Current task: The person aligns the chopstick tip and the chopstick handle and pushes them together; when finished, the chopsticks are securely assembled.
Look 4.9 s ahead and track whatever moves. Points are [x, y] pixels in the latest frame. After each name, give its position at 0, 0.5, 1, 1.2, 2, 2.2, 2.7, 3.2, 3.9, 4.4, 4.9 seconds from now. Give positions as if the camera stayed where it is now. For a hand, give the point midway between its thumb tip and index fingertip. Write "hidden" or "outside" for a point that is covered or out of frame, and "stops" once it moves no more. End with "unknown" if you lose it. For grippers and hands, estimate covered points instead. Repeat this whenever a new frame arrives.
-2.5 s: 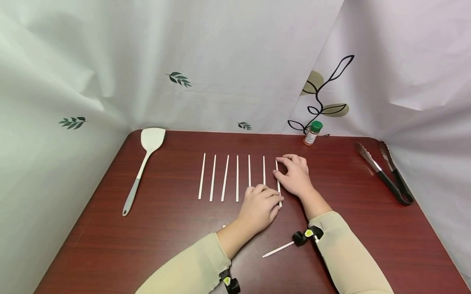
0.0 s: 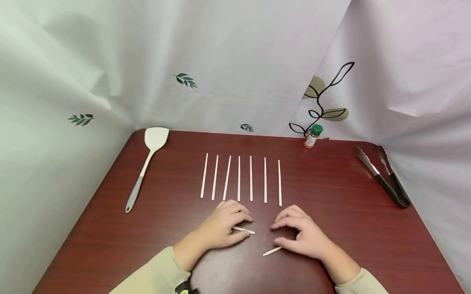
white chopstick handle: [240, 229] [243, 227] [243, 222] [245, 220] [252, 225] [251, 225] [252, 226] [252, 226] [253, 225] [254, 226] [258, 222]
white chopstick tip: [278, 249] [279, 248] [281, 228] [281, 222] [277, 227] [276, 226] [276, 228] [277, 226] [278, 227] [278, 228] [283, 216]
left hand: [248, 230] [245, 232] [246, 226] [248, 225] [255, 230] [254, 229] [254, 230] [255, 230] [255, 230] [256, 230] [259, 226]
right hand: [272, 236] [271, 259] [272, 232] [271, 227] [267, 229] [267, 230] [267, 231] [268, 230] [267, 232] [268, 232] [277, 219]

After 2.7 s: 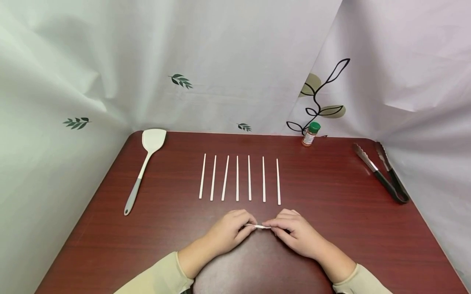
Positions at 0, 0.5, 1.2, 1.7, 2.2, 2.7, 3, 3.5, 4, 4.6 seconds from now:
white chopstick handle: [251, 225] [251, 226] [252, 225] [253, 225] [257, 222] [265, 230] [277, 236] [285, 234] [290, 216] [293, 198]
white chopstick tip: [275, 227] [276, 226] [277, 227] [277, 227] [282, 215] [290, 208] [289, 205] [290, 200] [292, 189] [291, 175]
left hand: [253, 230] [253, 230] [254, 229] [255, 229] [258, 226] [265, 241] [277, 250] [285, 242] [289, 228] [293, 212]
right hand: [265, 230] [266, 229] [266, 231] [266, 232] [275, 218] [290, 202] [289, 198] [287, 190] [290, 176] [287, 165]

